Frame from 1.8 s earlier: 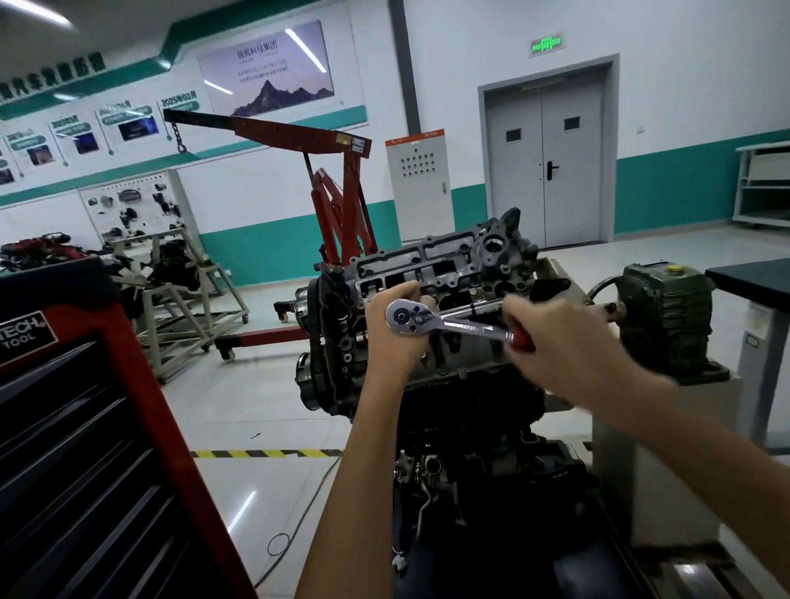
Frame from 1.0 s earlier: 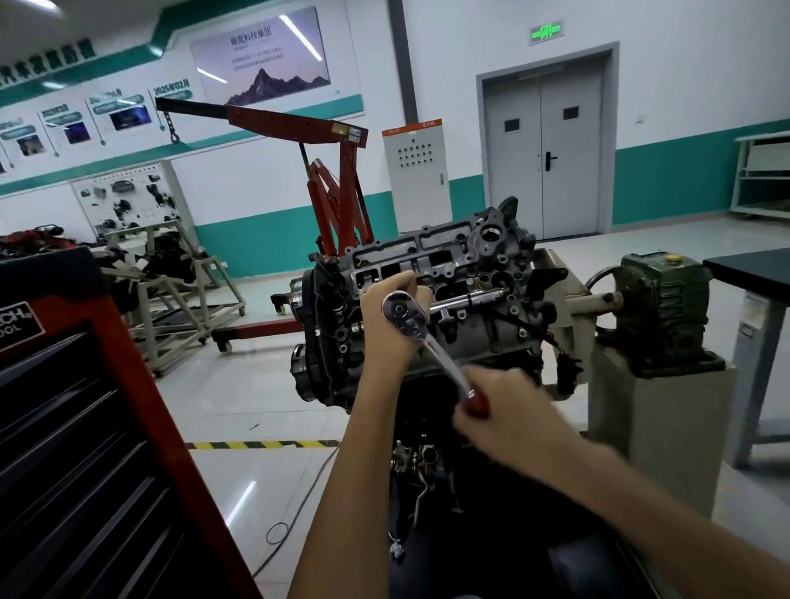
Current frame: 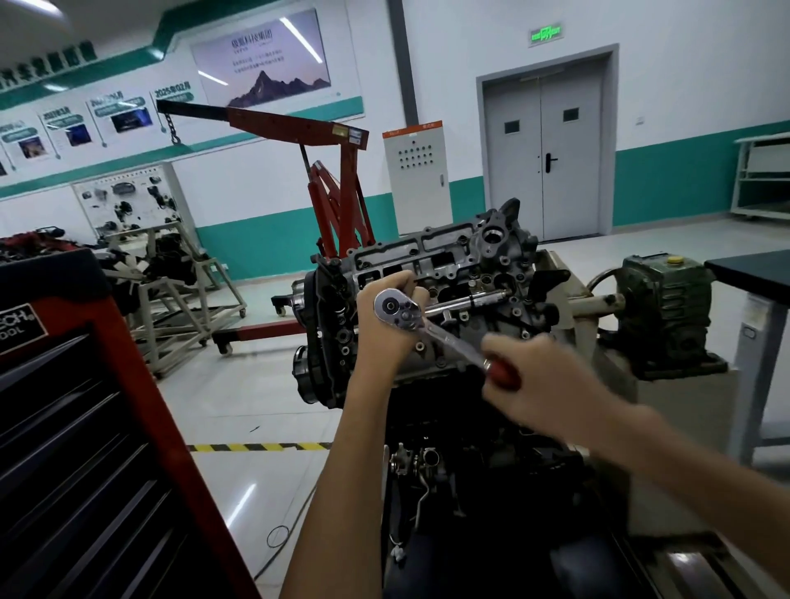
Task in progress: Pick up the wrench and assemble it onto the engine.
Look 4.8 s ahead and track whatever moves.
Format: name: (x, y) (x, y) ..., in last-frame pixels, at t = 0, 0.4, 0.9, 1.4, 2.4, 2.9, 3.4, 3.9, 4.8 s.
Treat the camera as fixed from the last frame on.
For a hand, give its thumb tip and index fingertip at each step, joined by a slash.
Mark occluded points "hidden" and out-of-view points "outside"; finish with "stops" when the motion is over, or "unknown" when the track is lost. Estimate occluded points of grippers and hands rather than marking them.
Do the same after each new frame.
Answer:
chrome ratchet wrench with red handle: (460, 348) (437, 376) (479, 306) (448, 357) (450, 355) (480, 303) (448, 362) (417, 387) (465, 351)
right hand: (481, 382)/(490, 374) (437, 429)/(455, 423) (511, 301)/(515, 290) (469, 392)/(469, 380) (469, 394)/(478, 384) (517, 300)/(516, 293) (463, 404)/(470, 398) (400, 458)/(416, 448) (480, 381)/(491, 373)

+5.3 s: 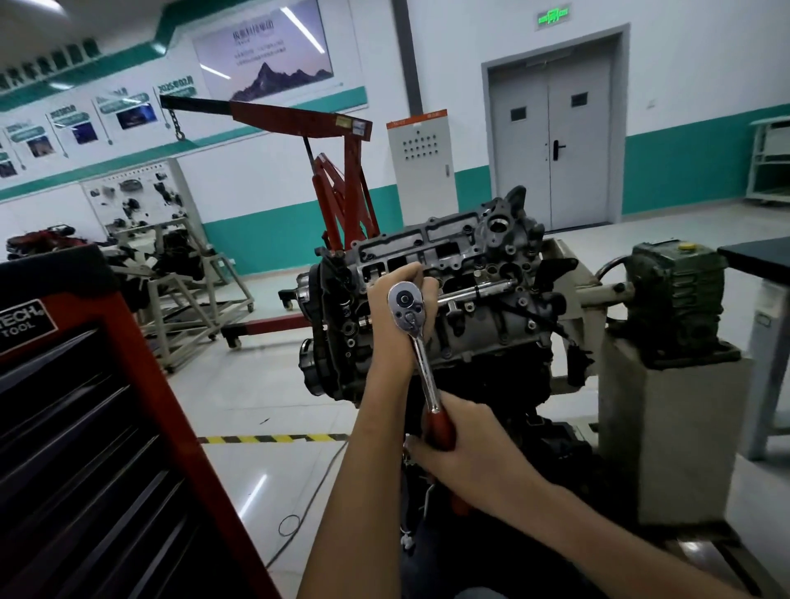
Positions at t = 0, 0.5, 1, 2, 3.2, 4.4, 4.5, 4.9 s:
chrome ratchet wrench with red handle: (426, 375) (476, 314) (486, 300) (443, 368) (478, 309) (478, 311) (483, 288) (439, 368)
right hand: (411, 443)/(433, 440) (502, 336)/(516, 327) (515, 317)/(522, 301) (445, 429)/(464, 427) (506, 317)/(519, 307) (494, 319)/(516, 320) (509, 285)/(526, 283) (426, 433)/(444, 435)

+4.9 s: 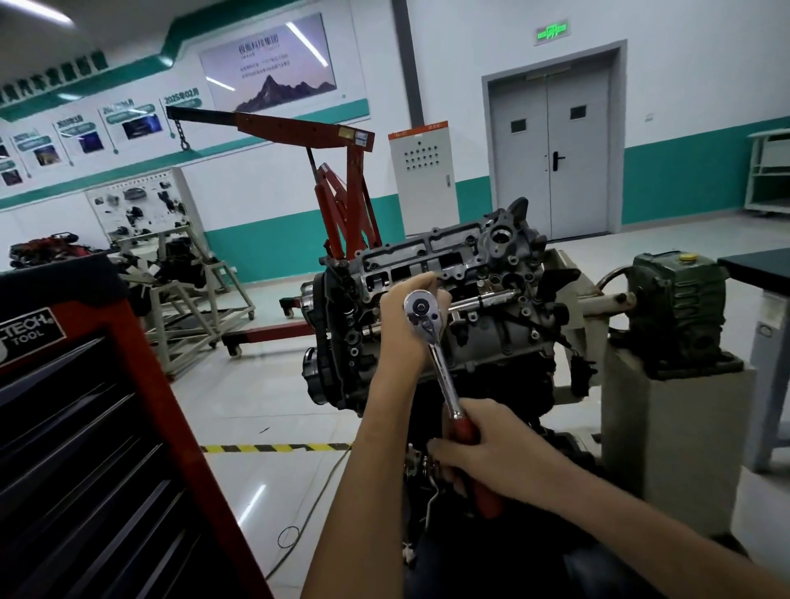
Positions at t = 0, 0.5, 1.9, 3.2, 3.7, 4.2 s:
chrome ratchet wrench with red handle: (444, 378) (457, 369) (450, 372) (474, 333) (478, 315) (424, 383)
left hand: (443, 291)/(430, 309) (432, 294)/(416, 313) (434, 293)/(421, 311) (426, 294)/(414, 312) (424, 301)/(413, 314) (422, 295)/(404, 314)
right hand: (431, 443)/(450, 445) (461, 411)/(486, 412) (455, 420)/(466, 420) (504, 353)/(506, 346) (510, 332)/(514, 327) (424, 450)/(445, 443)

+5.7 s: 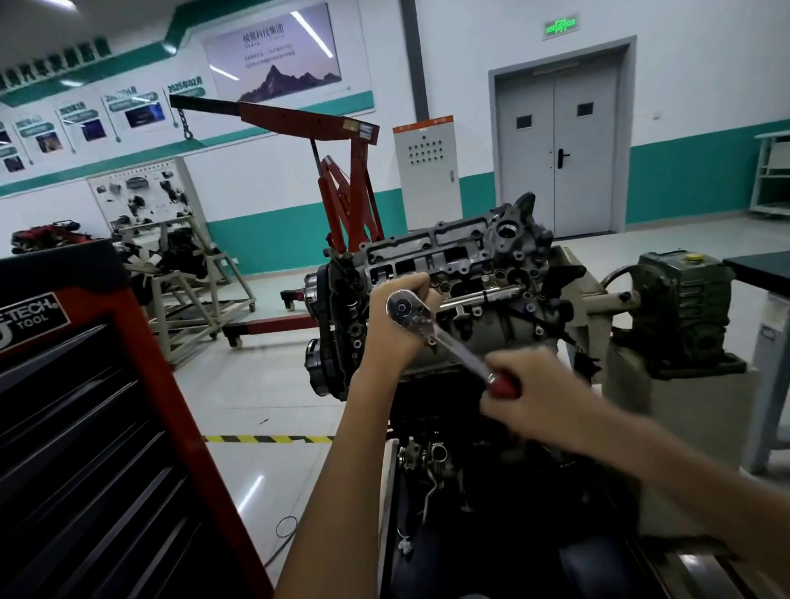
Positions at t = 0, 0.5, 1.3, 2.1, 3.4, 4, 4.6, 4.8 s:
chrome ratchet wrench with red handle: (465, 354) (443, 377) (435, 376) (474, 353) (450, 372) (440, 376) (480, 347) (446, 375)
left hand: (436, 293)/(419, 316) (451, 291)/(441, 312) (446, 285)/(427, 307) (449, 289)/(444, 297) (450, 293)/(440, 308) (442, 290)/(428, 311) (445, 289)/(433, 311) (452, 294)/(434, 315)
right hand: (476, 399)/(496, 397) (422, 454)/(442, 447) (426, 448)/(452, 444) (486, 403)/(504, 399) (429, 442)/(453, 441) (427, 433)/(451, 439) (494, 383)/(509, 381) (424, 440)/(445, 441)

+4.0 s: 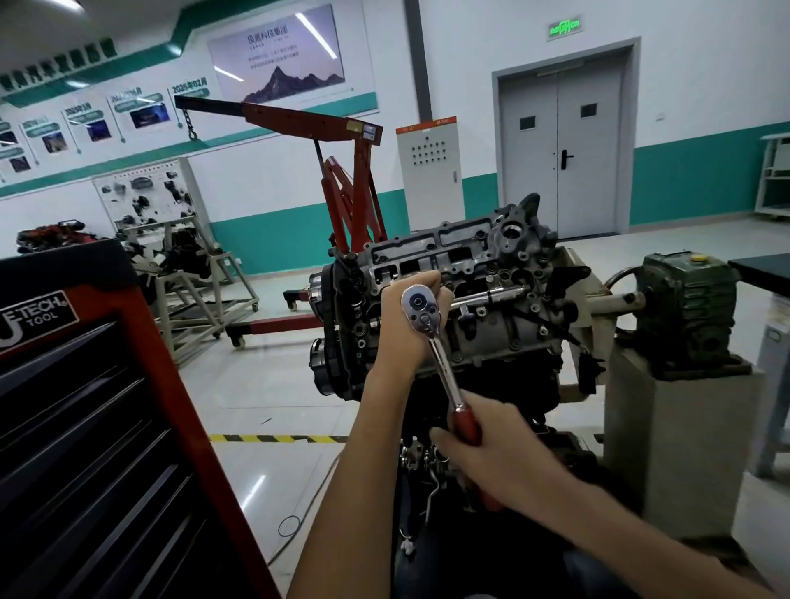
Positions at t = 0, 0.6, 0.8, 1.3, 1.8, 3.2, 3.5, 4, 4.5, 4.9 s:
chrome ratchet wrench with red handle: (446, 375) (485, 347) (451, 374) (483, 344) (502, 296) (496, 309) (470, 358) (495, 305) (454, 362) (481, 345)
left hand: (447, 290)/(434, 311) (450, 289)/(438, 311) (457, 295)/(439, 315) (447, 293)/(434, 310) (444, 296)/(443, 301) (442, 295)/(434, 309) (441, 284)/(435, 310) (446, 288)/(436, 297) (433, 281)/(420, 306) (436, 284)/(426, 315)
right hand: (432, 432)/(456, 439) (499, 383)/(514, 381) (429, 439)/(450, 440) (504, 369)/(514, 364) (539, 297)/(541, 292) (534, 324)/(529, 320) (485, 403)/(498, 397) (534, 320)/(529, 316) (468, 414)/(477, 412) (506, 386)/(511, 378)

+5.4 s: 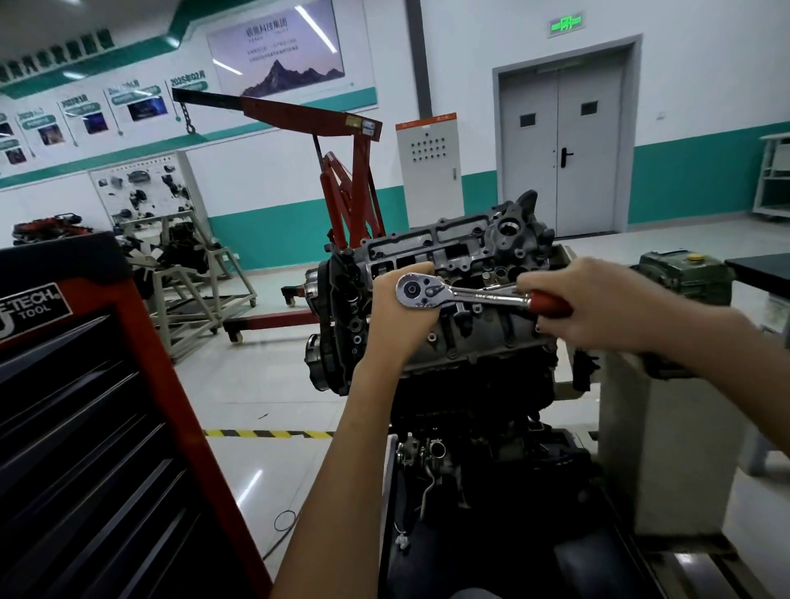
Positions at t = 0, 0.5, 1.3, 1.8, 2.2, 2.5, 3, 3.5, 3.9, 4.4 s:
chrome ratchet wrench with red handle: (494, 299) (445, 362) (483, 320) (439, 372) (486, 293) (448, 369) (484, 326) (495, 297) (448, 371) (470, 334)
right hand: (535, 320)/(531, 319) (452, 412)/(472, 415) (509, 347)/(514, 344) (430, 434)/(443, 437) (521, 294)/(524, 282) (441, 436)/(461, 436) (516, 349)/(521, 342) (532, 307)/(535, 301) (436, 434)/(452, 434) (505, 366)/(510, 355)

